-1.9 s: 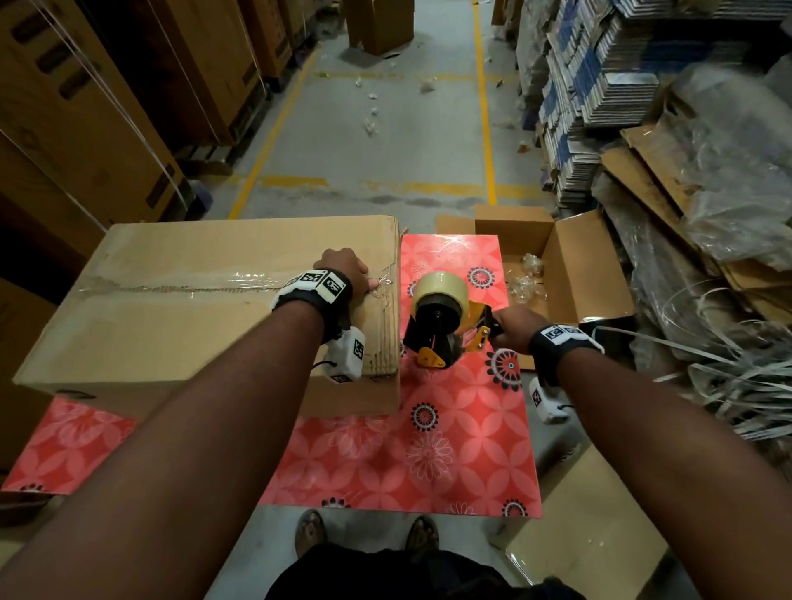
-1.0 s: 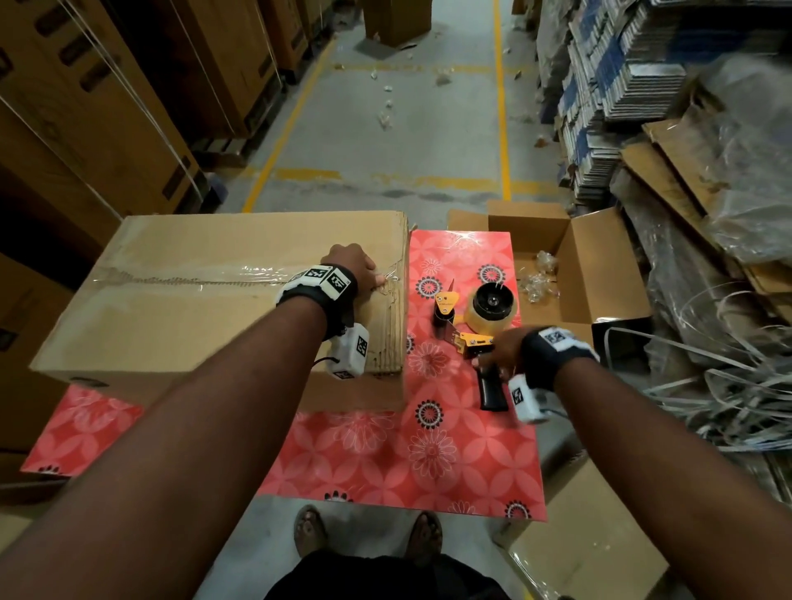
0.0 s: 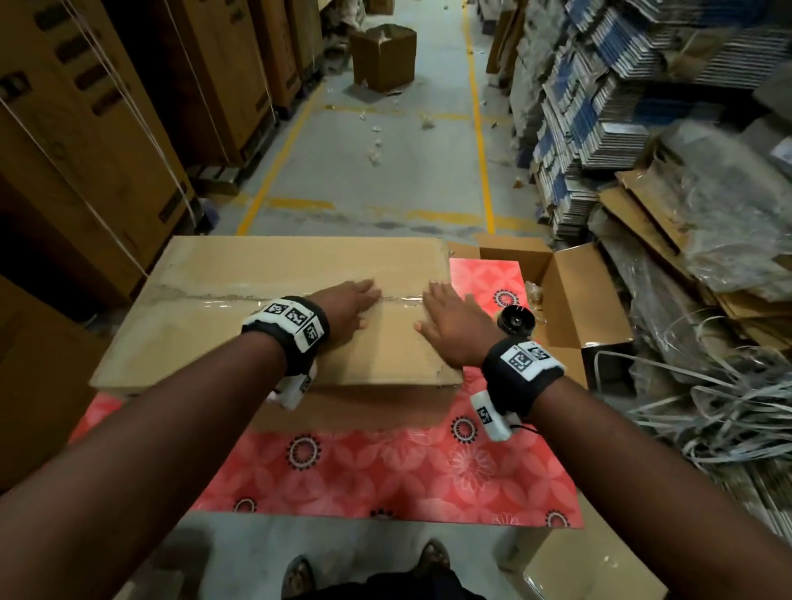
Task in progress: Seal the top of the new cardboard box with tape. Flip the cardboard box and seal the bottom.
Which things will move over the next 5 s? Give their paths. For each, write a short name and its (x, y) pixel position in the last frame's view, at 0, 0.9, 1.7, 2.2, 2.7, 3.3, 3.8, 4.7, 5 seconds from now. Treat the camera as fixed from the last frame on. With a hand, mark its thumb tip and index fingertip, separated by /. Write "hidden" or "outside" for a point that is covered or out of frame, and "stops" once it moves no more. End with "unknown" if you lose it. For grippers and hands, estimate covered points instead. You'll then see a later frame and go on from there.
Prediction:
long taped cardboard box: (287, 317) (287, 317) (278, 320) (282, 317) (288, 322) (289, 291) (307, 292) (347, 295) (352, 298)
left hand: (362, 321)/(376, 288) (232, 345)/(239, 289) (137, 345)/(163, 328) (127, 331)/(158, 316) (185, 308)/(194, 261) (185, 337)/(173, 296) (260, 392)/(246, 353) (313, 393)/(301, 338) (325, 401)/(316, 359)
right hand: (418, 322)/(427, 294) (264, 330)/(285, 294) (249, 348)/(291, 296) (255, 342)/(296, 290) (209, 417)/(231, 321) (292, 370)/(252, 300) (312, 408)/(291, 327) (388, 410)/(367, 353) (423, 405)/(391, 356)

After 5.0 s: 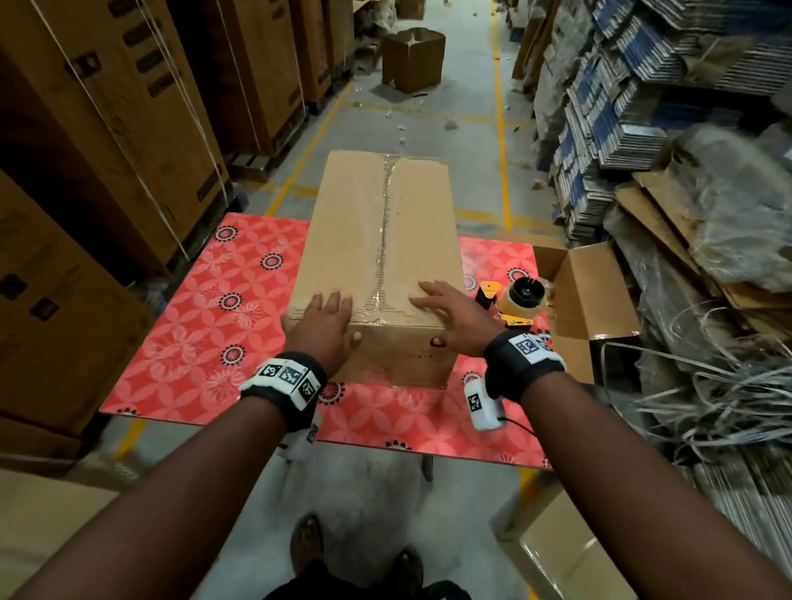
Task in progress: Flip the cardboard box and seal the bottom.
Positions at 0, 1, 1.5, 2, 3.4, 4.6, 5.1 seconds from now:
orange and black tape dispenser: (515, 307) (515, 309) (516, 311) (542, 262) (325, 292) (349, 288) (353, 294)
left hand: (356, 329)/(350, 295) (371, 338)/(357, 288) (369, 337)/(356, 290) (370, 337)/(360, 290) (260, 366)/(266, 356) (275, 316)/(282, 329) (292, 338)/(295, 350)
right hand: (440, 342)/(414, 298) (510, 365)/(518, 350) (507, 356)/(518, 354) (512, 304)/(528, 314) (342, 351)/(357, 346) (397, 320)/(408, 308) (397, 325)/(395, 300)

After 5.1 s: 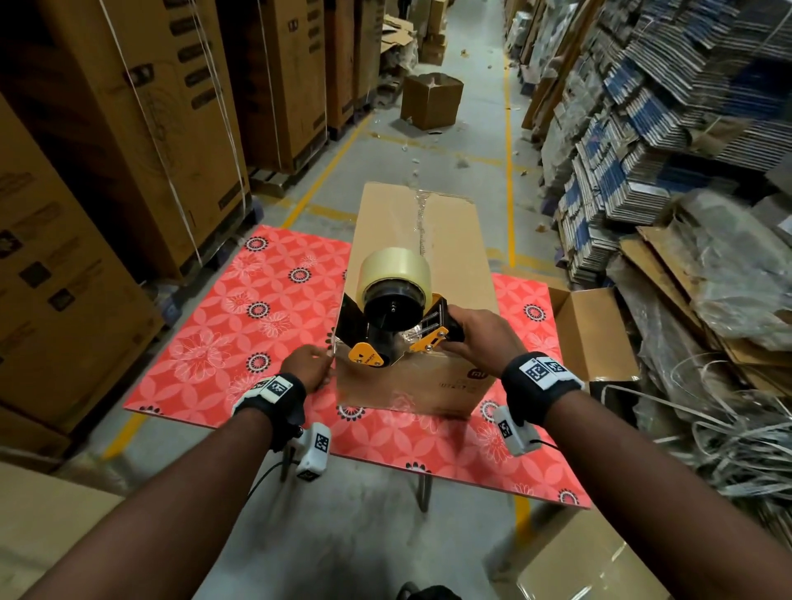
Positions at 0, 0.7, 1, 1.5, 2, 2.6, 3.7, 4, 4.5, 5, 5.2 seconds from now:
orange and black tape dispenser: (395, 314) (402, 318) (454, 325) (452, 328) (501, 329) (511, 335) (559, 348) (559, 354) (538, 360) (534, 368) (542, 375)
left hand: (331, 350)/(333, 362) (336, 333)/(341, 328) (343, 334)/(354, 331) (386, 346)/(395, 344) (397, 348)/(404, 345) (451, 360)/(453, 363) (472, 354)/(465, 352) (470, 354)/(464, 351) (466, 353)/(460, 352) (477, 354)/(472, 343) (476, 352)/(471, 344)
right hand: (439, 347)/(439, 323) (453, 345)/(455, 338) (490, 350)/(494, 347) (493, 357)/(505, 355) (539, 363)/(538, 356) (556, 371)/(565, 367) (588, 388)/(598, 386) (580, 396)/(583, 393) (563, 398)/(569, 398) (538, 410)/(545, 414) (532, 404)/(537, 412)

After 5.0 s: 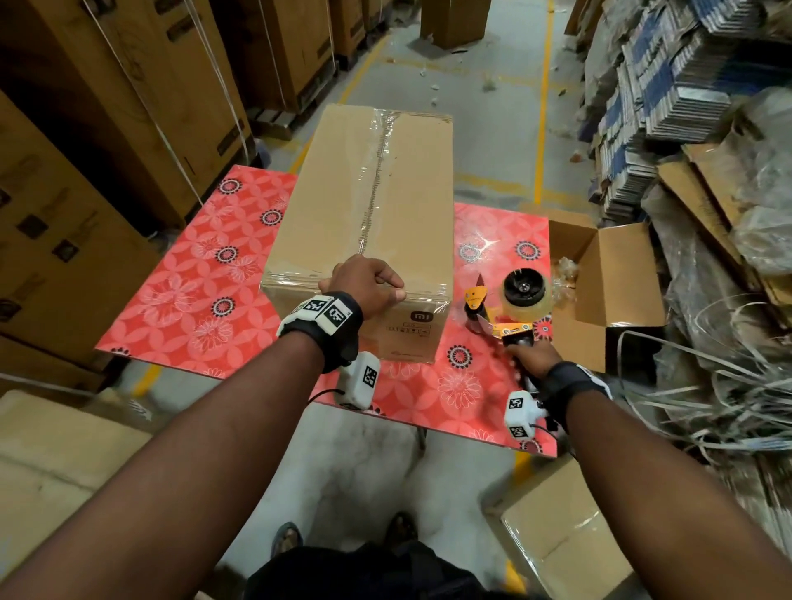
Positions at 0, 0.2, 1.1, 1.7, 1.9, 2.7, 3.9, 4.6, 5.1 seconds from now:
left hand: (410, 294)/(408, 282) (409, 292)/(406, 283) (377, 307)/(396, 286) (321, 305)/(331, 281) (301, 288)/(306, 275) (261, 293)/(254, 284) (301, 320)/(295, 261) (323, 320)/(328, 270) (328, 315)/(335, 270)
right hand: (506, 356)/(513, 360) (501, 349)/(504, 357) (431, 301)/(433, 270) (406, 314)/(409, 280) (364, 302)/(380, 289) (354, 305)/(377, 294) (342, 299)/(403, 313) (333, 315)/(349, 269) (351, 330)/(372, 278)

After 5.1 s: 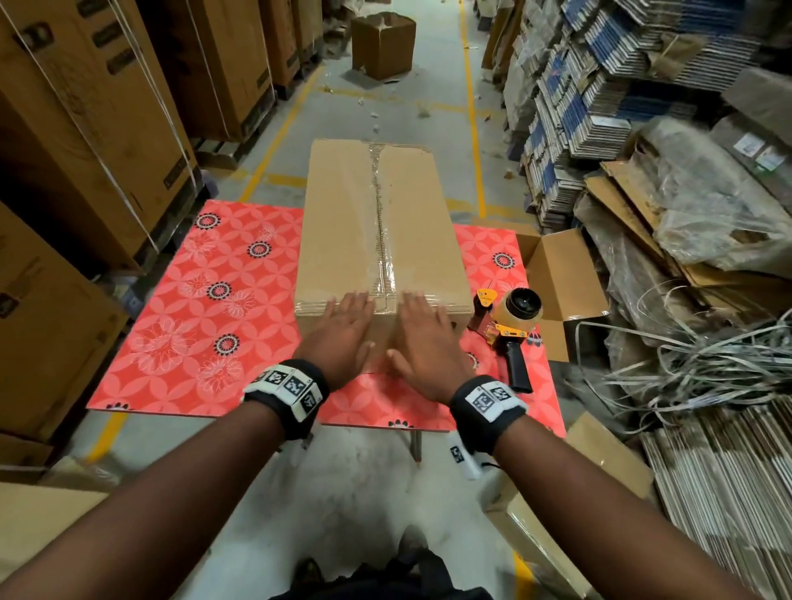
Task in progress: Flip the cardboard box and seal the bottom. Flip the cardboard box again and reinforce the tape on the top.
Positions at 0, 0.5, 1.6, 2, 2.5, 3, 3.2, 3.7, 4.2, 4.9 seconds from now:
long taped cardboard box: (379, 242) (379, 242) (336, 253) (341, 232) (350, 229) (342, 228) (336, 237) (334, 241) (335, 239) (363, 238)
left hand: (370, 336)/(371, 293) (329, 309)/(311, 278) (311, 321)/(323, 282) (322, 295)/(319, 251) (251, 246)/(247, 201) (239, 270)/(236, 240) (243, 318)/(249, 289) (238, 324)/(256, 307) (228, 298)/(239, 253) (302, 315)/(305, 275)
right hand: (393, 348)/(405, 297) (422, 331)/(438, 292) (355, 344)/(354, 304) (407, 292)/(406, 276) (377, 291)/(372, 261) (406, 264)/(396, 253) (417, 257)/(409, 242) (333, 320)/(321, 271) (272, 334)/(296, 282) (372, 331)/(386, 276)

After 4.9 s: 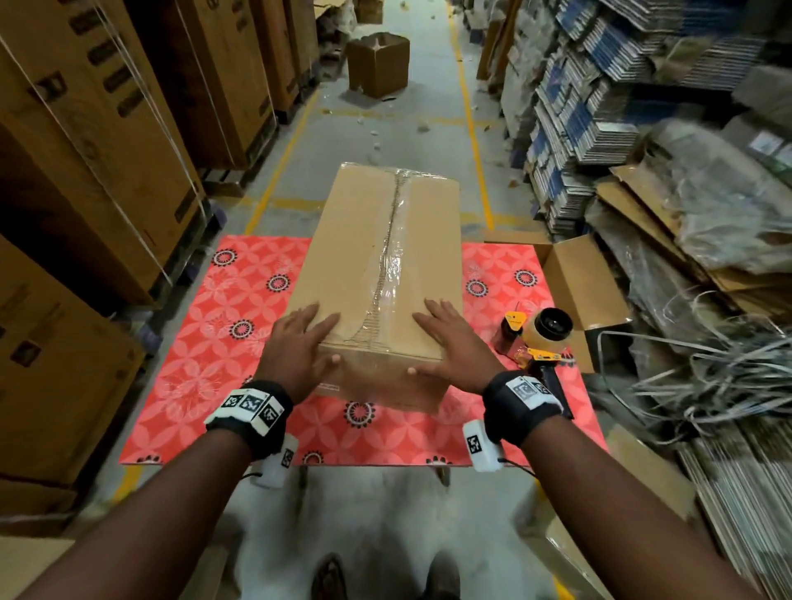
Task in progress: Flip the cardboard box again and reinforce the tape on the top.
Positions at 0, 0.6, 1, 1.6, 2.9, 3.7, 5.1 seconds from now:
orange and black tape dispenser: (538, 344) (538, 344) (540, 343) (537, 338) (378, 313) (389, 316) (392, 325)
left hand: (334, 358)/(335, 316) (392, 367)/(378, 316) (392, 368)/(379, 316) (393, 368)/(377, 314) (305, 368)/(327, 363) (286, 361)/(292, 368) (322, 357)/(321, 353)
right hand: (408, 371)/(417, 312) (491, 331)/(500, 314) (533, 379)/(551, 378) (519, 360)/(534, 380) (407, 370)/(430, 357) (439, 361)/(460, 342) (443, 358)/(467, 353)

